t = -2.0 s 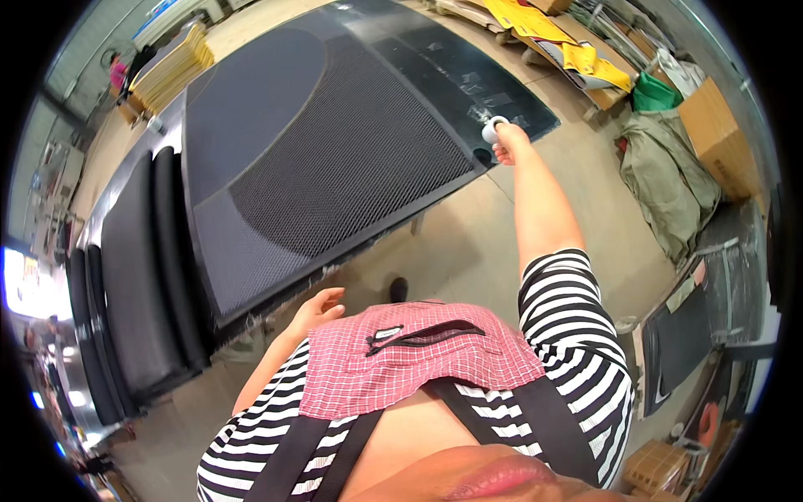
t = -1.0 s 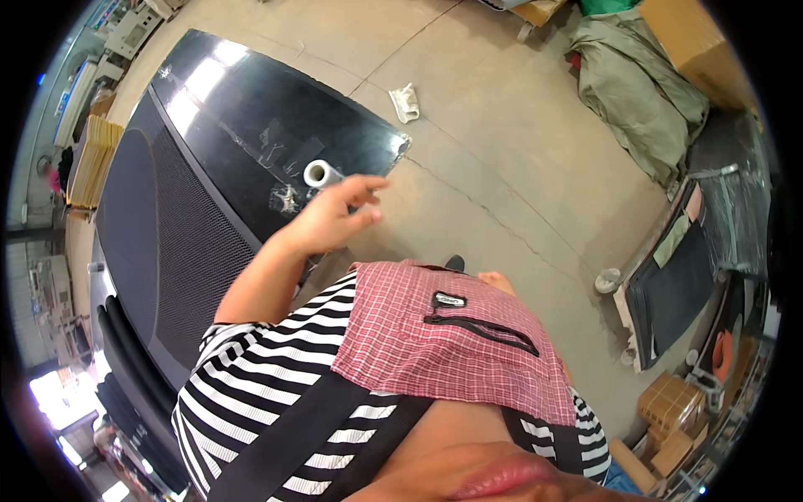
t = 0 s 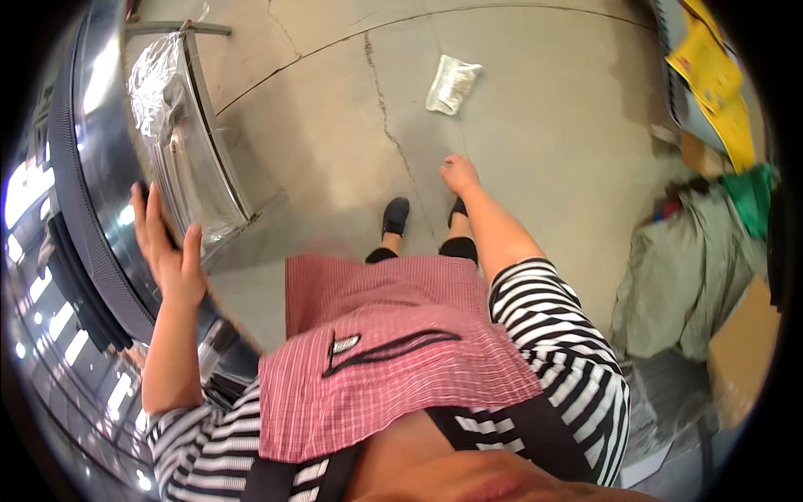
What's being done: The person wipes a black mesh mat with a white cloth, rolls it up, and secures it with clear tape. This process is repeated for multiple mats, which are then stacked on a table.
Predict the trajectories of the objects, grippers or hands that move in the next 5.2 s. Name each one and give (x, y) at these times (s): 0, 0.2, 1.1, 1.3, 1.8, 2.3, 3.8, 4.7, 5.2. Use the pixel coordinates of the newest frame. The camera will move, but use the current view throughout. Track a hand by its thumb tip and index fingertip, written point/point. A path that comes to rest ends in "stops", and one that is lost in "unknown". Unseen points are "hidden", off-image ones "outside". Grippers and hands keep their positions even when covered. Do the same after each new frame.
white cloth: (452, 84) (452, 84) (398, 61) outside (108, 224) (108, 224) (148, 130) (186, 334) (132, 332)
left hand: (191, 222)/(153, 186) (185, 247)/(148, 207) (203, 223)/(175, 180) (199, 191)/(172, 158) (331, 387)/(330, 371) (271, 389)/(258, 372) (178, 350)/(168, 336) (143, 324)/(140, 320) (157, 331)/(153, 328)
right hand: (440, 167)/(446, 161) (450, 146)/(456, 139) (417, 65)/(422, 42) (240, 10)/outside (197, 229)/(184, 224) (195, 349)/(189, 348) (193, 70)/(212, 61) (231, 330)/(225, 333) (161, 309)/(157, 310)

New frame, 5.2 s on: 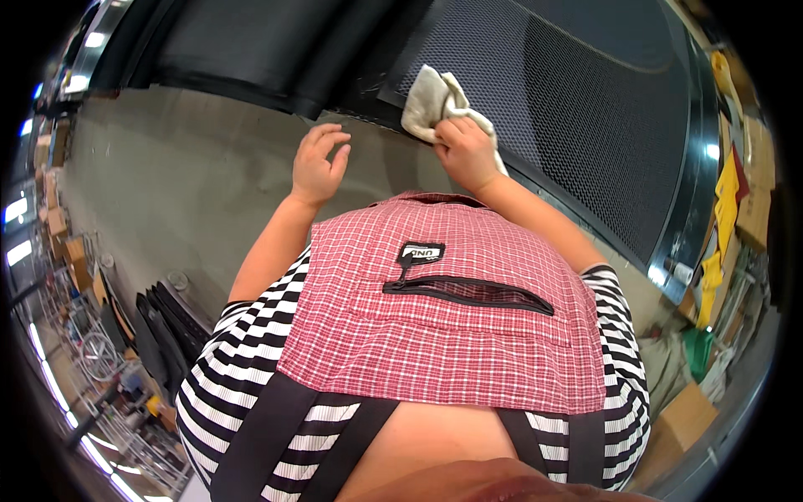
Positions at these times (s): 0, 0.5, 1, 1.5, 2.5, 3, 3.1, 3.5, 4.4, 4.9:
white cloth: (437, 105) (414, 31) (434, 68) (426, 51) hidden (509, 83) (656, 125) (646, 224) (701, 204) (707, 78)
left hand: (345, 149)/(346, 138) (374, 176)/(373, 165) (410, 173)/(416, 163) (470, 132)/(474, 126) (353, 260)/(355, 245) (413, 157)/(421, 144) (422, 136)/(431, 126) (433, 95)/(443, 84) (601, 164)/(611, 160) (595, 189)/(603, 176)
right hand: (439, 141)/(441, 136) (439, 21)/(441, 18) (477, 40)/(468, 29) (454, 63)/(447, 60) outside (544, 93)/(539, 87) (652, 156)/(649, 151) (638, 252)/(639, 246) (690, 212)/(691, 209) (709, 80)/(707, 77)

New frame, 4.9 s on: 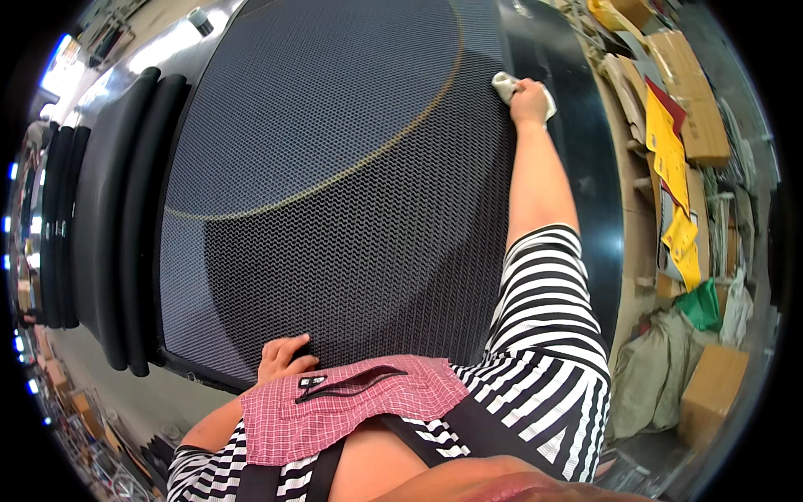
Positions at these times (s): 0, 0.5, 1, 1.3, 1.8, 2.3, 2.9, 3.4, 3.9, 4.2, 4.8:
white cloth: (512, 88) (546, 74) (584, 172) stops
black mesh mat: (345, 169) (345, 169) (345, 169) (329, 192) (342, 202) (351, 208) (353, 225) (355, 211) (349, 207) (356, 198) (353, 213)
left hand: (312, 372)/(313, 360) (316, 382)/(315, 364) (313, 361)/(314, 354) (268, 379)/(266, 366) (268, 344)/(270, 342) (276, 325)/(272, 308) (274, 331)/(272, 327) (280, 310)/(267, 305) (216, 294)/(206, 289) (219, 284)/(204, 286) (212, 293)/(199, 287)
right hand: (519, 87)/(516, 84) (567, 72)/(565, 71) (416, 323)/(415, 315) (386, 403)/(388, 382) (423, 368)/(423, 364) (403, 347)/(404, 333) (407, 347)/(409, 340) (410, 322)/(423, 322) (447, 327)/(459, 325) (466, 324)/(491, 332) (463, 330)/(489, 337)

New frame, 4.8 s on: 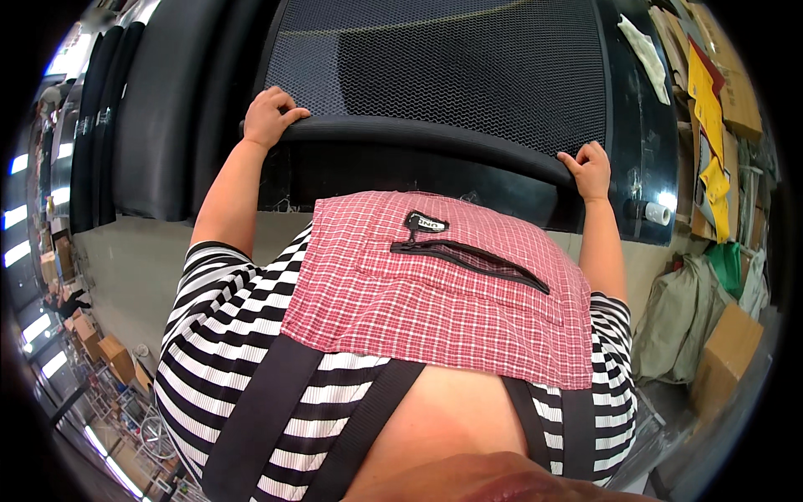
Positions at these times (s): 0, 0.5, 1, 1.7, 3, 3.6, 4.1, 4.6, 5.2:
black mesh mat: (439, 69) (445, 63) (436, 35) (433, 3) outside outside (408, 69) (409, 41) outside
left hand: (307, 110)/(289, 108) (299, 134)/(295, 111) (315, 68)/(307, 65) (355, 25)/(342, 17) (334, 35)/(327, 7) (326, 18)/outside (324, 141)/(318, 107) (362, 60)/(355, 47) outside
right hand: (560, 153)/(582, 163) (563, 178)/(580, 167) (568, 115)/(585, 124) (573, 69)/(586, 72) (532, 38)/(563, 47) (546, 50)/(551, 25) (551, 180)/(556, 137) (523, 119)/(552, 86) (482, 35)/outside

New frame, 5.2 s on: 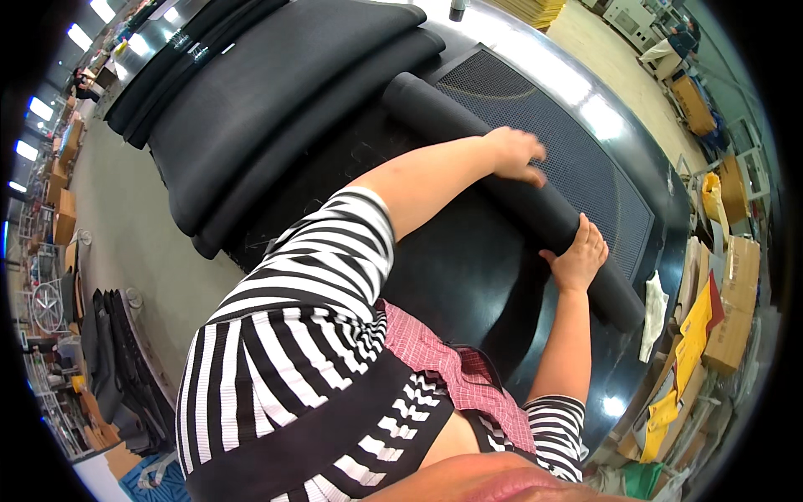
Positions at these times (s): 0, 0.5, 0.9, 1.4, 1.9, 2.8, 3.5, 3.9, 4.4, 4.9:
black mesh mat: (533, 182) (487, 215) (477, 276) (469, 254) (420, 252) (459, 260) (496, 259) (524, 239) (466, 343) (475, 336)
left hand: (535, 184)/(539, 152) (465, 267)/(493, 234) (372, 270)/(380, 259) (287, 211)/(300, 187) (305, 216)/(314, 200) (234, 271)/(240, 288) (436, 300)/(483, 253) (461, 246)/(502, 204) (390, 335)/(420, 310) (402, 363)/(400, 320)
right hand: (546, 251)/(583, 212) (530, 306)/(555, 278) (506, 361)/(543, 348) (512, 362)/(544, 354) (526, 372)/(553, 350) (503, 360)/(539, 344) (527, 270)/(554, 251) (549, 304)/(578, 259) (481, 396)/(508, 378) (641, 342)/(644, 339)

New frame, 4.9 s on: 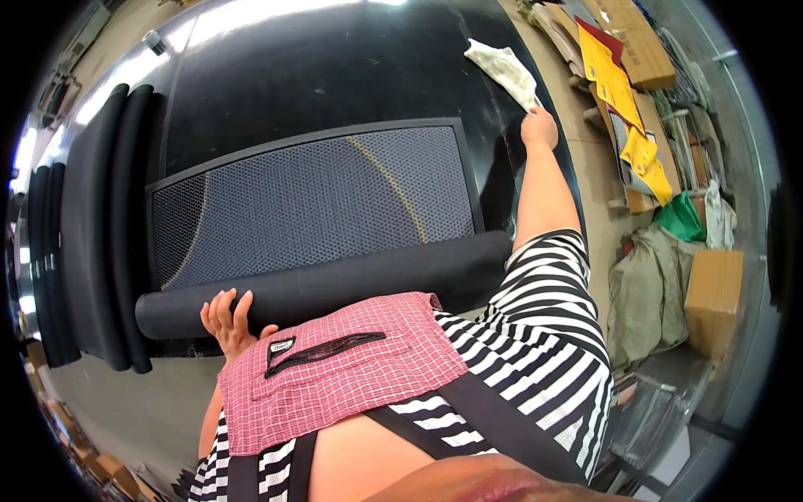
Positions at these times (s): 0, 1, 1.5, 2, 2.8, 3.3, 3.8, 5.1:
roll of clear tape: (551, 257) (551, 257) (551, 257) (551, 257) (551, 257) (551, 257) (551, 257) (296, 260)
white cloth: (506, 73) (437, 89) (230, 117) (149, 193) (502, 66) stops
black mesh mat: (320, 251) (295, 267) (212, 283) (208, 292) (268, 256) (278, 192) (299, 244) (271, 289)
left hand: (278, 324)/(246, 294) (282, 319)/(252, 292) (263, 303)/(257, 283) (259, 295)/(259, 281) (273, 270)/(255, 243) (259, 222)/(246, 167) (255, 286)/(253, 220) (286, 310)/(256, 257)
right hand: (529, 115)/(532, 111) (413, 121)/(416, 118) (204, 161)/(209, 158) (156, 236)/(158, 236) (448, 127)/(469, 99) (316, 185)/(340, 146) (317, 234)/(348, 209) (296, 248)/(298, 249)

